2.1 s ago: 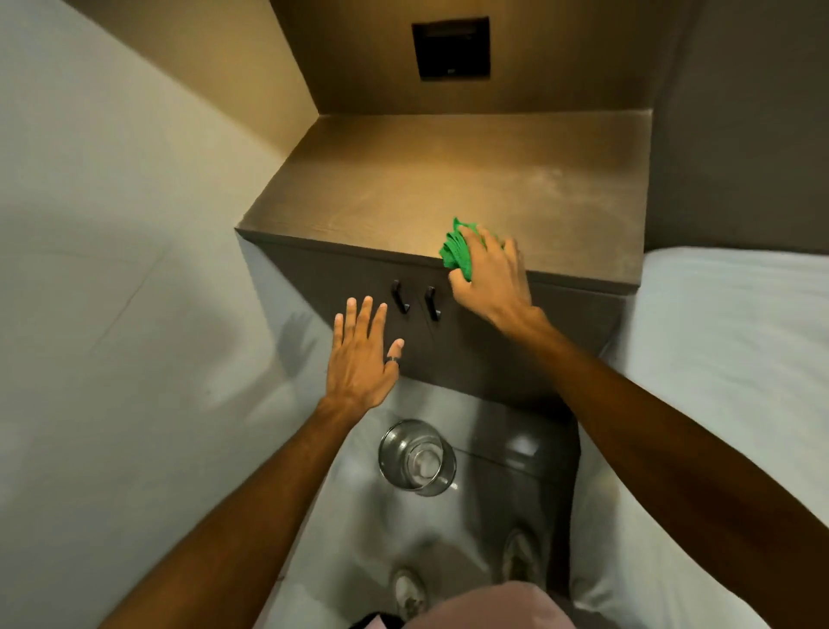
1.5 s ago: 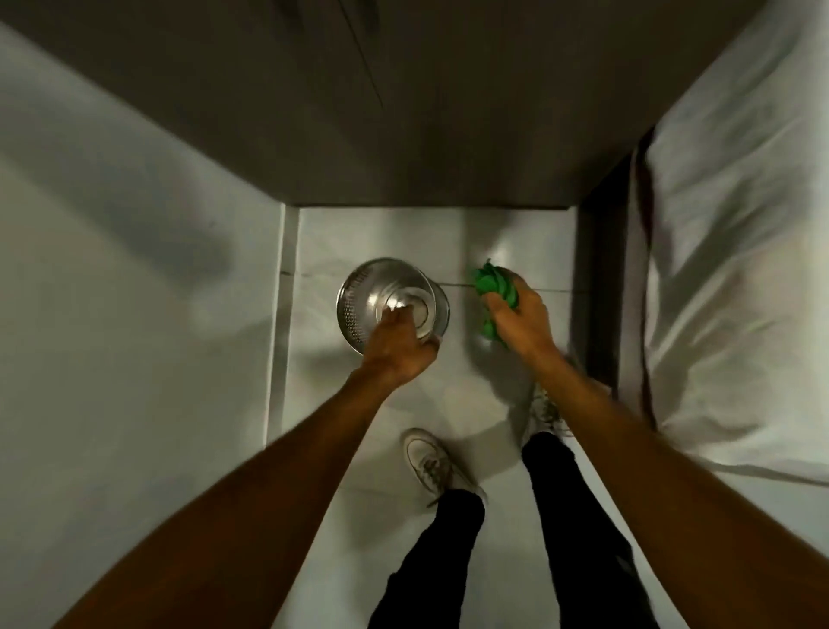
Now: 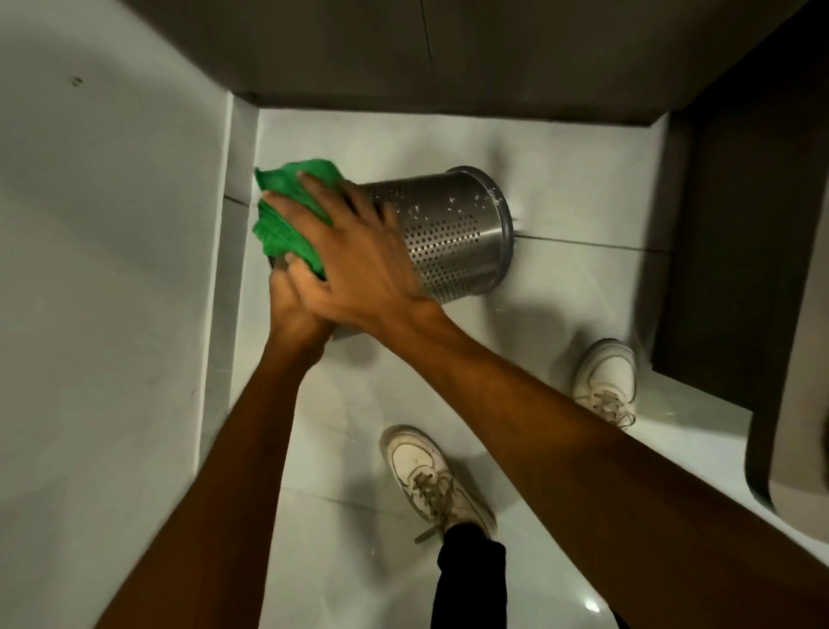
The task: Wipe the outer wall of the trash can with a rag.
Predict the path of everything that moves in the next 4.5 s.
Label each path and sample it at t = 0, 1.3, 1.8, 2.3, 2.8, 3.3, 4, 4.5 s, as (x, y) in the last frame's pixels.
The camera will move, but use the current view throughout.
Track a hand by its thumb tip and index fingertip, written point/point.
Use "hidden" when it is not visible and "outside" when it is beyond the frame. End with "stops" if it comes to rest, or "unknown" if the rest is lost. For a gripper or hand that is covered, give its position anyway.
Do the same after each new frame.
green rag: (293, 211) (474, 187) (511, 161) (329, 217) (365, 216) (498, 243) (329, 224) (552, 281)
perforated metal trash can: (402, 244) (376, 247) (375, 236) (383, 244) (392, 237) (371, 246) (390, 243) (408, 223)
left hand: (322, 246)/(331, 233) (356, 275)/(311, 241) (364, 261)/(304, 221) (372, 294)/(325, 255) (384, 280)/(335, 233) (340, 277)/(293, 254) (376, 304)/(326, 265) (448, 305)/(442, 251)
right hand: (295, 266)/(277, 191) (452, 174)/(458, 170) (495, 184)/(500, 162) (315, 231)/(317, 210) (346, 242)/(347, 211) (487, 263)/(486, 237) (313, 253)/(307, 229) (551, 239)/(543, 262)

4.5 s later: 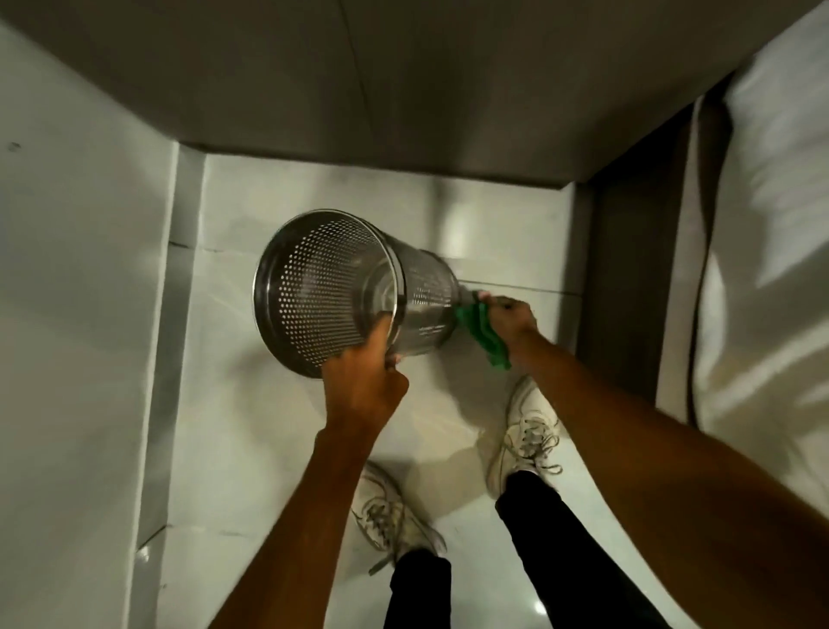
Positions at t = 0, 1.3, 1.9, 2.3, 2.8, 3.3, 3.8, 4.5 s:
green rag: (483, 329) (469, 307) (467, 305) (352, 331) (423, 342) (464, 337) (393, 362) (485, 324)
perforated metal trash can: (355, 293) (389, 344) (387, 356) (423, 360) (406, 392) (392, 404) (391, 397) (344, 296)
left hand: (392, 361)/(386, 314) (357, 438)/(351, 408) (372, 411)/(362, 380) (398, 391)/(393, 359) (379, 407)/(383, 376) (362, 434)/(361, 402) (364, 451)/(362, 409) (374, 376)/(384, 354)
right hand: (481, 293)/(476, 311) (452, 315)/(466, 289) (442, 311)/(453, 284) (331, 361)/(330, 322) (399, 327)/(406, 318) (452, 332)/(462, 317) (386, 371)/(381, 332) (495, 305)/(466, 307)

